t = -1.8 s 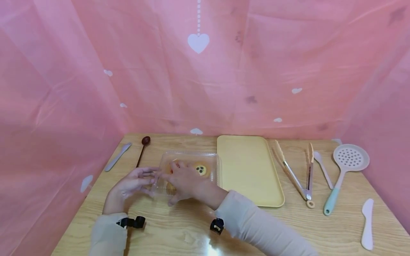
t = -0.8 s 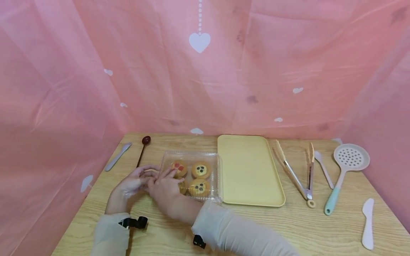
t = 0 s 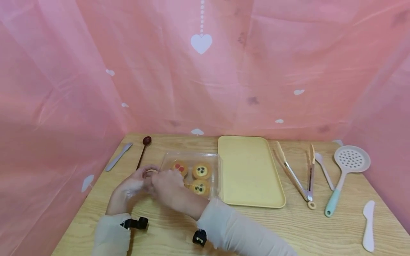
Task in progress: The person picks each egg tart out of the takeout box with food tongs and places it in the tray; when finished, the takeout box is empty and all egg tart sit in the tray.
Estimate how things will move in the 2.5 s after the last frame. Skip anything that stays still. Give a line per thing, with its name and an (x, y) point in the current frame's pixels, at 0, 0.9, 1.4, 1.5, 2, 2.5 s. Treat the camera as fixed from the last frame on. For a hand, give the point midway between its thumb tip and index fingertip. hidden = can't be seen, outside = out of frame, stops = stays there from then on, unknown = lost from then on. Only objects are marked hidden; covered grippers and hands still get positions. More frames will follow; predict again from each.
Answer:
clear plastic takeout box: (190, 176) (188, 175) (188, 175) (188, 174) (187, 172) (189, 165)
right hand: (159, 188) (212, 191) (215, 191) (214, 188) (214, 173) (236, 137)

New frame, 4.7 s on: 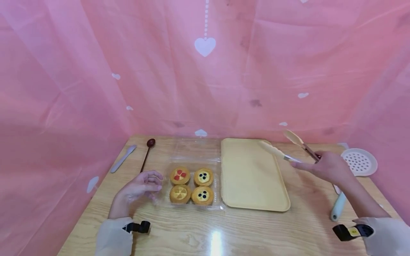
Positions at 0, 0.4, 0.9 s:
metal food tongs with cream tips: (300, 154) (275, 166) (231, 182)
right hand: (311, 166) (283, 174) (246, 185)

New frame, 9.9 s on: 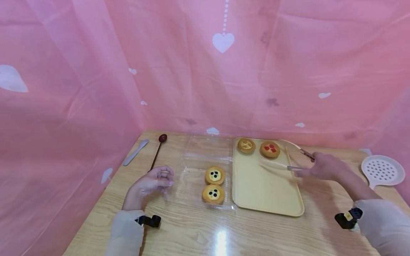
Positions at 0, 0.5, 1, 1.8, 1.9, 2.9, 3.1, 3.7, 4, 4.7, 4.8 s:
metal food tongs with cream tips: (298, 160) (281, 162) (257, 181) (243, 183) (242, 183) (241, 182) (238, 182) (238, 182) (233, 184) stops
egg tart with blueberries: (213, 194) (213, 194) (213, 194) (213, 194) (212, 193) (205, 192) (205, 192) (203, 192) (201, 191) stops
egg tart with blueberries: (215, 176) (215, 176) (215, 176) (215, 176) (215, 176) (215, 176) (215, 176) (215, 176) (205, 173) stops
right hand: (310, 168) (295, 172) (273, 189) (260, 189) (259, 189) (259, 187) (256, 188) (254, 189) (249, 189) stops

